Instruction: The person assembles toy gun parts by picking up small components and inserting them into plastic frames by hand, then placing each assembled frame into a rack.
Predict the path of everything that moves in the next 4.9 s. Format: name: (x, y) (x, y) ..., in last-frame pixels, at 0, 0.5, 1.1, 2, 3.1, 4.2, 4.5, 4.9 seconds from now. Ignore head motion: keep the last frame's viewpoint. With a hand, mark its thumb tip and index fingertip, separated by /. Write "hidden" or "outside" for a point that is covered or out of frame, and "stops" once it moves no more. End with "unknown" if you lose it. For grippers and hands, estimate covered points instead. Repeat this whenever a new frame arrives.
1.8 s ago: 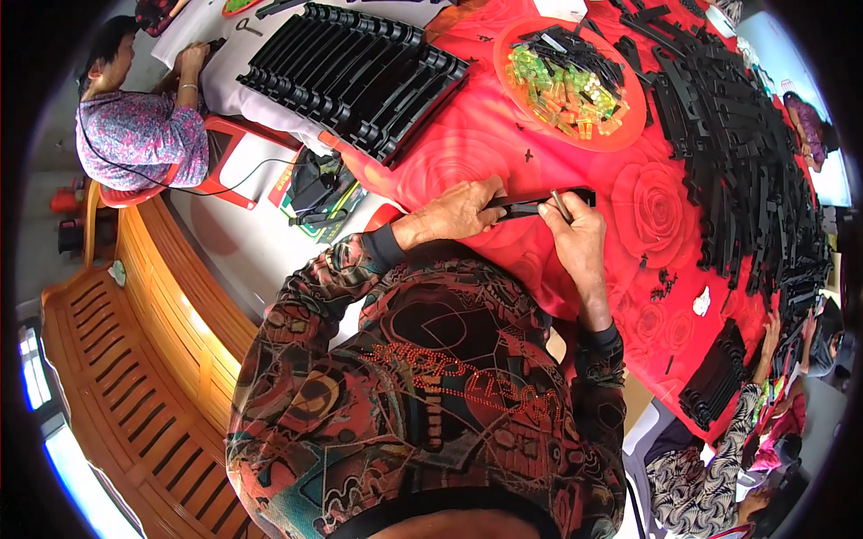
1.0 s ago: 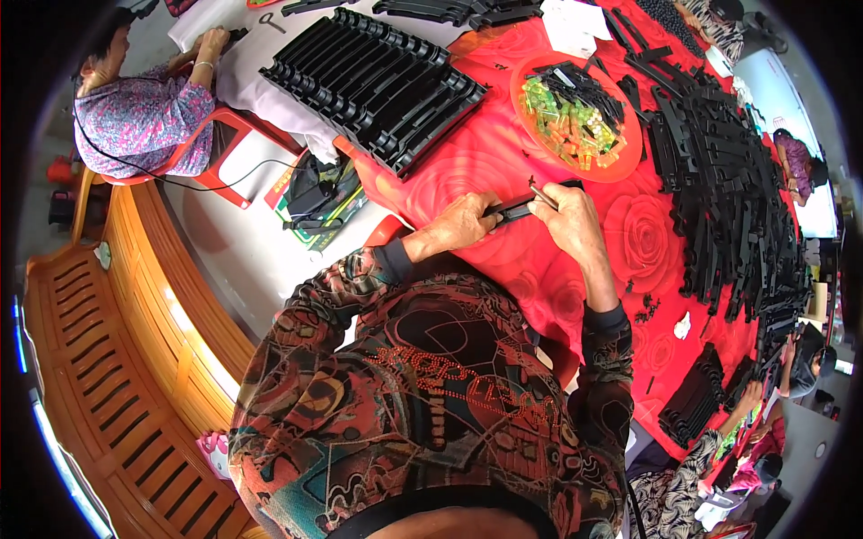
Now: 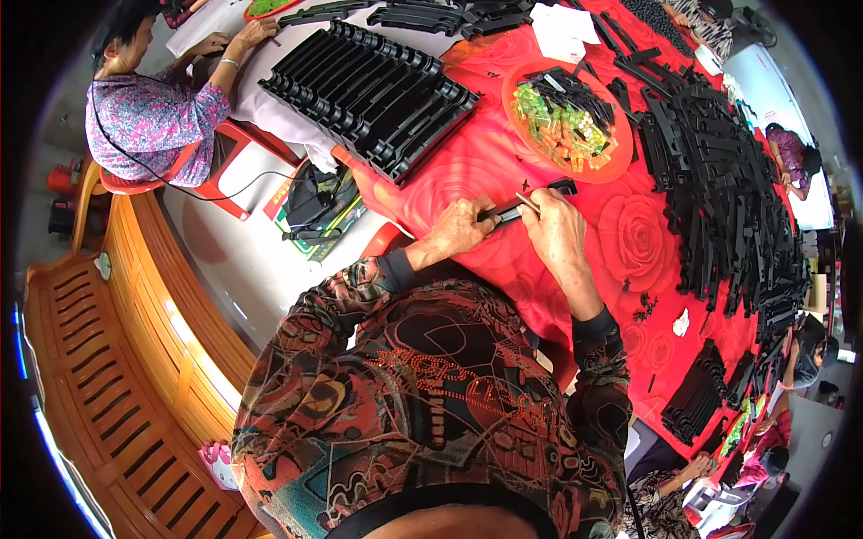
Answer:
long black plastic frame: (522, 206) (520, 199) (522, 202) (528, 206) (545, 209) (536, 204) stops
thin metal hand tool: (529, 202) (524, 205) (521, 210) (532, 221) (538, 240) (524, 238) (523, 243) (530, 243)
left hand: (493, 219)/(489, 217) (494, 221)/(487, 216) (498, 225)/(490, 218) (503, 225)/(489, 218) (516, 227)/(510, 215) (511, 223)/(504, 212) stops
right hand: (522, 209)/(537, 208) (517, 210)/(529, 207) (517, 212)/(531, 207) (521, 221)/(535, 208) (529, 222)/(547, 209) (523, 220)/(536, 217) (521, 224)/(534, 225) (523, 226)/(537, 228)

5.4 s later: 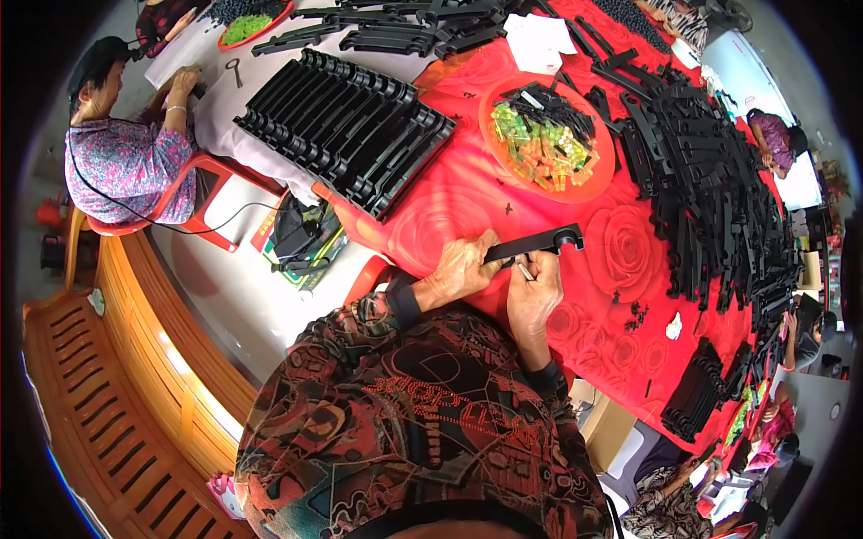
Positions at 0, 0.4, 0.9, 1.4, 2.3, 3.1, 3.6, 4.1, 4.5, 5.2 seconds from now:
long black plastic frame: (527, 244) (526, 250) (525, 246) (522, 242) (506, 257) stops
thin metal hand tool: (526, 272) (534, 271) (533, 264) (532, 256) (523, 263) (573, 286) (556, 261) (545, 261) (540, 265) (541, 258)
right hand: (520, 259)/(528, 255) (522, 261)/(530, 258) (525, 254)/(532, 255) (523, 249)/(531, 250) (512, 257)/(518, 260) (574, 264)/(565, 262) (538, 262)/(543, 256) (531, 259)/(538, 257) (525, 263)/(534, 261) (532, 255)/(539, 258)

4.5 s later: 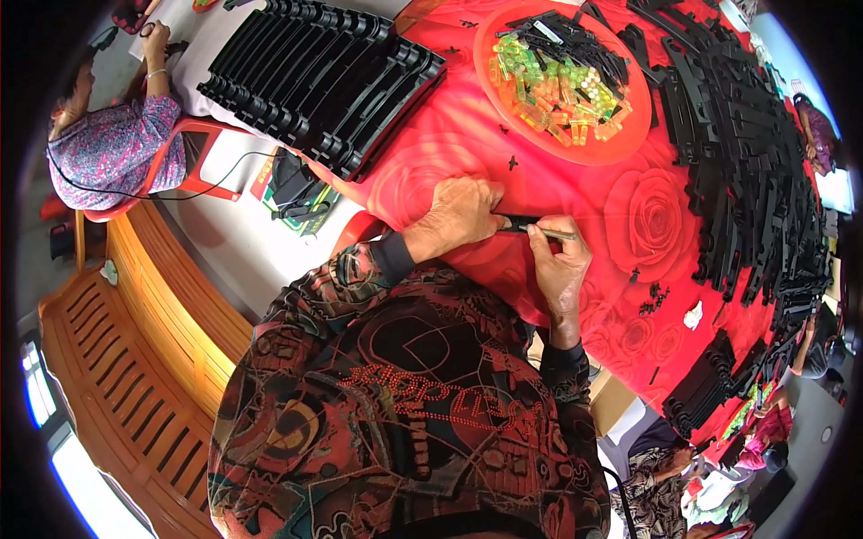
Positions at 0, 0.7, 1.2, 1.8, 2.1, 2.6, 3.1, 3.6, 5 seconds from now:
long black plastic frame: (516, 222) (520, 215) (508, 213) (375, 102) (384, 89) (380, 81) (380, 80) (380, 80) (393, 106)
thin metal hand tool: (549, 232) (553, 221) (580, 252) (572, 250) (571, 247) (570, 247) (568, 247) (570, 246) (604, 188)
left hand: (505, 227)/(485, 209) (509, 220)/(492, 198) (485, 234)/(486, 224) (360, 122)/(353, 123) (368, 105)/(359, 104) (356, 107)/(354, 104) (355, 107)/(355, 103) (354, 106)/(352, 103) (469, 246)/(479, 194)
right hand: (532, 227)/(541, 227) (542, 217)/(549, 221) (575, 245)/(579, 247) (566, 242)/(570, 244) (565, 240)/(570, 242) (563, 241)/(569, 243) (562, 240)/(568, 243) (562, 240)/(568, 242) (595, 177)/(588, 187)

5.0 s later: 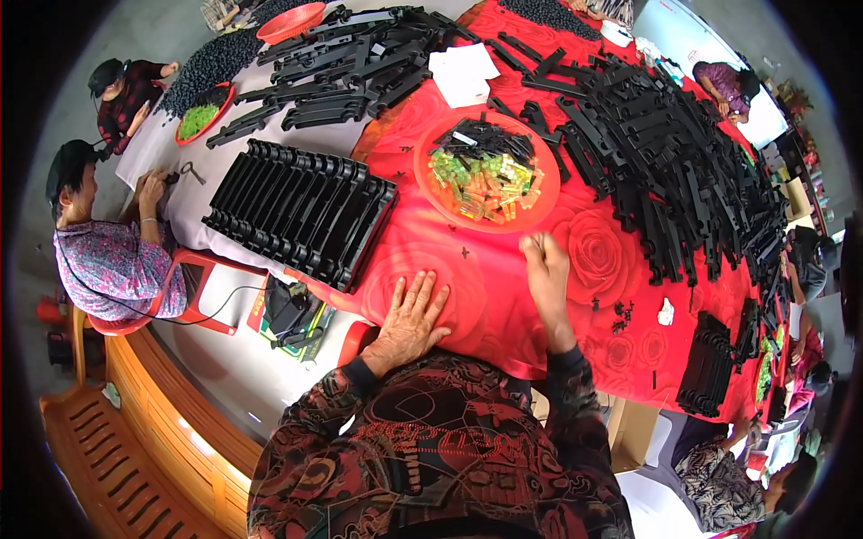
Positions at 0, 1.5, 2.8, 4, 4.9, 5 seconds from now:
thin metal hand tool: (538, 245) (563, 137) (613, 178) (489, 188) (510, 286) (504, 293)
long black plastic frame: hidden hidden (587, 144) (473, 290) stops
left hand: (449, 332)/(444, 287) (439, 303)/(428, 308) (438, 300)/(427, 303) (447, 308)/(437, 280) (445, 311)/(437, 281) (448, 313)/(443, 284)
right hand: (528, 240)/(526, 250) (551, 130)/(558, 136) (597, 175)/(606, 174) (478, 196)/(479, 191) (498, 290)/(498, 281) (493, 293)/(496, 284)

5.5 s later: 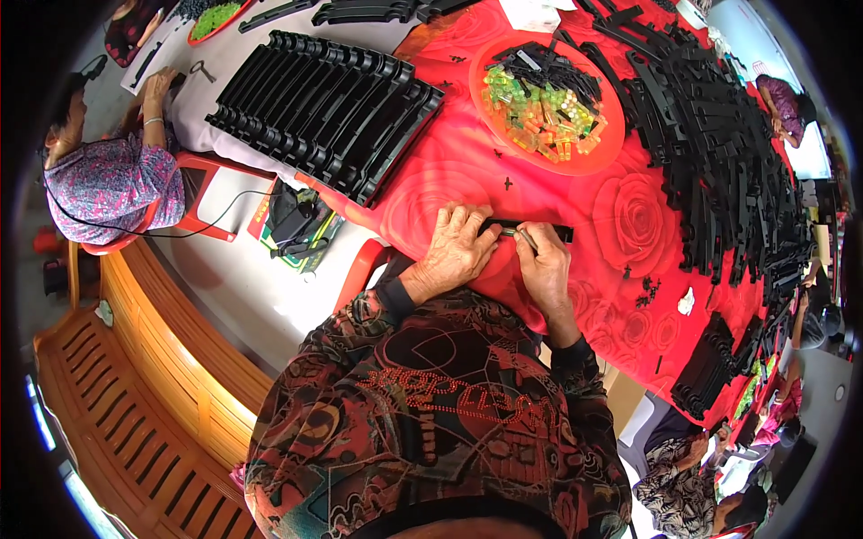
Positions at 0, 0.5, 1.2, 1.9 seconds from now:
thin metal hand tool: (527, 240) (524, 244) (549, 228) (522, 229)
left hand: (492, 247)/(497, 227) (490, 240)/(496, 228) (476, 239)/(473, 208) (474, 240)/(474, 213)
right hand: (518, 236)/(522, 229) (514, 240)/(518, 230) (548, 227)/(543, 225) (514, 229)/(519, 221)

